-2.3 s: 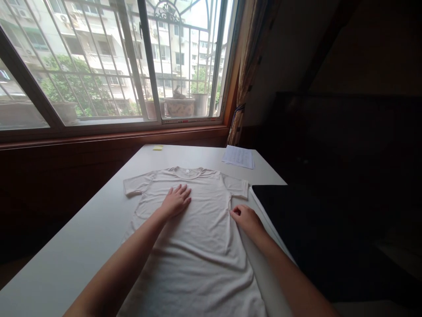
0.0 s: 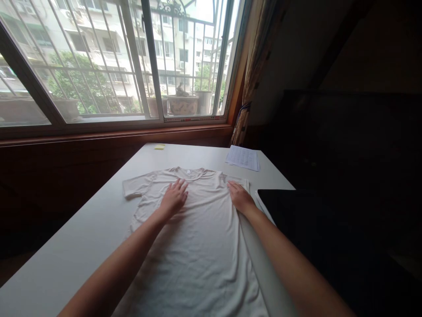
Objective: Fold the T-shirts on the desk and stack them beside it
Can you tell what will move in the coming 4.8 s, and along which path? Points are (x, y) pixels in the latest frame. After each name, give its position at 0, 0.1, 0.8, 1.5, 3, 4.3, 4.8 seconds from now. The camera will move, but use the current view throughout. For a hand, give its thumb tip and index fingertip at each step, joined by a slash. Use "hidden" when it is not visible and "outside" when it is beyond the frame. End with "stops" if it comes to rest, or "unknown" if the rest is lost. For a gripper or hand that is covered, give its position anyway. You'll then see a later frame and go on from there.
white T-shirt: (193, 231) (190, 230) (187, 229) (188, 228) (186, 236) (184, 230) (184, 229)
left hand: (186, 193)/(188, 184) (172, 188)/(171, 181) (159, 187)/(155, 180) (157, 186)/(156, 177) (165, 205)/(163, 193) (259, 313)/(267, 280) (242, 274)/(249, 249)
right hand: (231, 191)/(227, 184) (228, 193)/(225, 186) (222, 187)/(224, 181) (210, 195)/(217, 185) (208, 209)/(213, 197) (233, 194)/(229, 185) (238, 190)/(236, 187)

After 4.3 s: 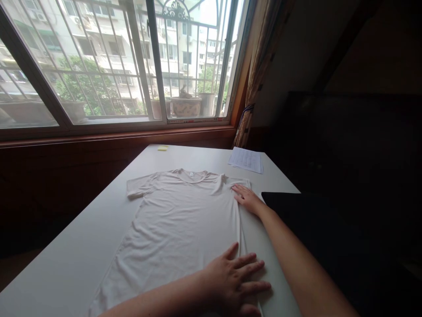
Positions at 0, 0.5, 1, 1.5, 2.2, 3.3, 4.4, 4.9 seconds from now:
white T-shirt: (186, 232) (187, 231) (189, 232) (189, 230) (189, 230) (189, 233) (188, 256) (187, 258)
left hand: outside/(271, 287) (246, 279)/(252, 254) (159, 186)/(158, 179) (156, 187)/(148, 181) (155, 187)/(148, 181) (164, 245)/(171, 222) outside/(162, 283) unknown
right hand: (236, 196)/(232, 188) (241, 193)/(239, 190) (224, 190)/(226, 183) (222, 187)/(225, 180) (222, 187)/(226, 180) (210, 235)/(211, 214) unknown

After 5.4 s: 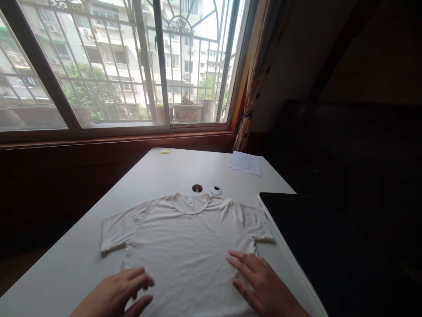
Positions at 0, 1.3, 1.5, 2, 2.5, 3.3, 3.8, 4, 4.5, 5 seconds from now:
white T-shirt: (189, 259) (190, 260) (189, 258) (191, 249) (192, 245) (192, 248) (192, 247) stops
left hand: (148, 297)/(153, 290) (178, 208)/(178, 198) (182, 205)/(180, 195) (181, 204)/(177, 192) (177, 205)/(173, 193) (172, 204)/(168, 193) (172, 204)/(168, 193) (172, 204)/(169, 192) stops
right hand: (235, 285)/(225, 261) (212, 212)/(212, 199) (202, 210)/(203, 198) (205, 208)/(208, 195) (207, 208)/(211, 195) (215, 205)/(220, 194) (214, 205)/(219, 195) (214, 205)/(219, 195) (217, 202)/(218, 193) (261, 212)/(255, 208)

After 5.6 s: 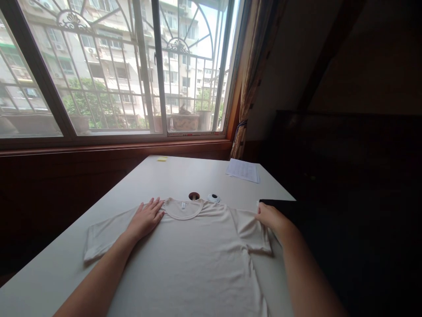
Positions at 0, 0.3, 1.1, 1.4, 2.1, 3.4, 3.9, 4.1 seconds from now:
left hand: (163, 212)/(164, 201) (162, 213)/(164, 202) (250, 278)/(255, 258) (248, 277)/(254, 250) (223, 237)/(230, 237) (219, 234)/(226, 234) (228, 244)/(235, 241) (238, 269)/(243, 250)
right hand: (258, 217)/(257, 214) (257, 209)/(256, 203) (259, 217)/(258, 204) (255, 212)/(252, 200) (231, 208)/(225, 200) (226, 216)/(226, 208) (226, 220)/(222, 212) (225, 220)/(223, 212)

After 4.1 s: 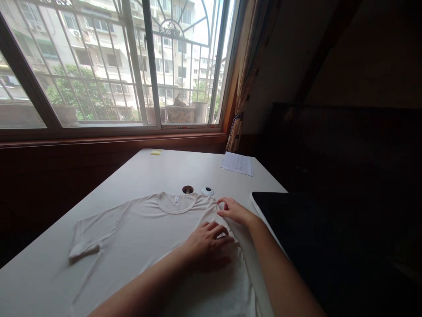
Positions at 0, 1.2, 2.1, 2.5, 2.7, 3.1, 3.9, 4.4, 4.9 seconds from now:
left hand: (229, 260)/(235, 242) (215, 241)/(218, 238) (215, 223)/(217, 227) (213, 220)/(214, 228) (213, 220)/(214, 228) (209, 222)/(210, 221) (202, 221)/(209, 215) (212, 206)/(215, 196) (217, 201)/(216, 189)
right hand: (218, 213)/(217, 205) (232, 243)/(232, 235) (229, 248)/(224, 245) (225, 251)/(218, 250) (225, 250)/(222, 253) (233, 264)/(228, 263) (243, 248)/(237, 248) (238, 250)/(231, 249) (237, 252)/(227, 246)

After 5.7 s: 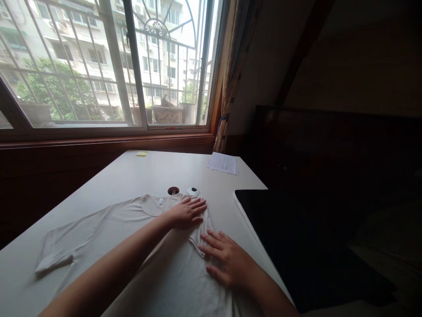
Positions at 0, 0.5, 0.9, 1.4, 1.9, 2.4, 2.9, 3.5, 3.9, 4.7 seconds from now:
white T-shirt: (150, 258) (150, 258) (151, 257) (152, 258) (154, 261) (154, 264) (148, 267) (145, 270) stops
left hand: (202, 220)/(209, 209) (200, 214)/(207, 202) (186, 222)/(192, 210) (178, 220)/(187, 207) (201, 237)/(206, 220) (109, 220)/(112, 206) (56, 234)/(48, 237) (77, 214)/(77, 213) (77, 252)/(91, 234) (70, 261)/(72, 264)
right hand: (209, 273)/(198, 248) (209, 286)/(196, 245) (211, 256)/(203, 237) (212, 253)/(204, 238) (214, 255)/(206, 252) (212, 253)/(205, 253) (211, 253)/(206, 251) (210, 254)/(207, 250) (211, 254)/(207, 250) (128, 217)/(127, 219)

